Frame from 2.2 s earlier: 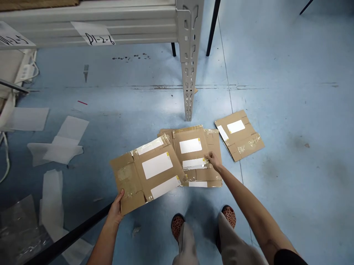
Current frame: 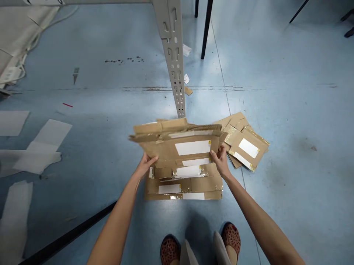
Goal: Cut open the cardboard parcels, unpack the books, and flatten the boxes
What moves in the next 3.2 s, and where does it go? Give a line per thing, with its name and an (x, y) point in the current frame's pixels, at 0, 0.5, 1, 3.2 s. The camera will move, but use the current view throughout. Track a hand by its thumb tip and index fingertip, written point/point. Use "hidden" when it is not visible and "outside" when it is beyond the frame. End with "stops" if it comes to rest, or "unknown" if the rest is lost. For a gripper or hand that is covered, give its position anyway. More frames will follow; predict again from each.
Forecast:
flattened cardboard box with white labels: (180, 146) (177, 151) (178, 155) (202, 144)
flattened cardboard box with blue sticker: (180, 171) (180, 171) hidden (178, 162)
left hand: (159, 156)/(156, 149) (156, 162)/(153, 158) (155, 158)/(152, 156) (170, 162)/(162, 159)
right hand: (211, 152)/(215, 145) (199, 162)/(200, 157) (199, 153)/(200, 148) (212, 155)/(207, 153)

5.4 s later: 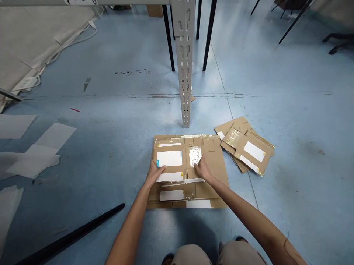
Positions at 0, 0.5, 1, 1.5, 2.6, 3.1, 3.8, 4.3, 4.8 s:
small flattened cardboard box: (250, 149) (250, 149) (250, 149) (245, 142) (246, 141) (246, 141) hidden hidden hidden
left hand: (164, 165)/(153, 157) (159, 162)/(144, 156) (163, 168)/(162, 159) (172, 170)/(173, 163) (208, 226)/(216, 229) unknown
right hand: (194, 164)/(199, 153) (196, 162)/(199, 152) (242, 162)/(244, 158) (246, 151)/(245, 150) (214, 242)/(219, 258) outside unknown

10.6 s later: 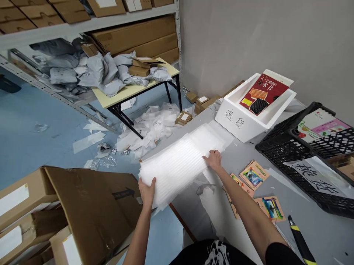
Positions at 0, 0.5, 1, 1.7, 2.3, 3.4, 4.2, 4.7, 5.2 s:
small orange book with green cover picture: (238, 191) (238, 191) (238, 191) (241, 190) (257, 200) outside outside (341, 250) outside
ribbed white foam sheet: (178, 166) (180, 163) (183, 162) (181, 154) stops
left hand: (153, 178)/(140, 175) (156, 177)/(140, 174) (167, 175)/(158, 167) (195, 169)/(193, 160) (239, 180)/(233, 182) (287, 227)/(280, 220) unknown

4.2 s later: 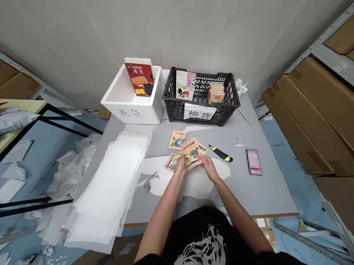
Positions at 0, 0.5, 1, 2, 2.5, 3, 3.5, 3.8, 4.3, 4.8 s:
small orange book with green cover picture: (192, 154) (189, 154) (192, 152) (204, 155) (210, 159) (220, 153) (226, 148) (224, 138) (221, 132) (220, 133)
right hand: (201, 154)/(203, 164) (198, 161)/(201, 168) (204, 162)/(203, 172) (211, 152)/(207, 150) (215, 151)/(211, 148) (223, 147)/(220, 146) (229, 146)/(227, 147) (225, 143)/(227, 144) (222, 137)/(224, 138) (222, 139)/(223, 136)

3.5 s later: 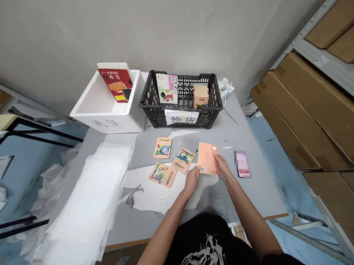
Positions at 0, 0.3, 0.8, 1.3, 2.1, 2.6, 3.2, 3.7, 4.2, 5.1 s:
small orange book with green cover picture: (207, 158) (208, 145) (206, 138) stops
small orange book with blue tree picture: (184, 160) (184, 160) (184, 160) (186, 155) (185, 158) (192, 163) (202, 167) (203, 169) (194, 151) (201, 144)
left hand: (200, 166)/(202, 173) (200, 152)/(203, 156) (204, 145)/(202, 147) (187, 149)/(189, 149) (177, 160)/(179, 160) (189, 154)/(191, 153) (200, 155)/(202, 156) (200, 151)/(200, 154) (189, 152)/(191, 151) (192, 146)/(196, 150)
right hand: (213, 153)/(211, 154) (211, 149)/(213, 149) (210, 142)/(212, 142) (210, 144)/(210, 140) (186, 149)/(185, 150) (193, 152)/(191, 157) (203, 158)/(198, 158) (205, 156)/(202, 159) (203, 154)/(201, 155) (208, 150)/(207, 154)

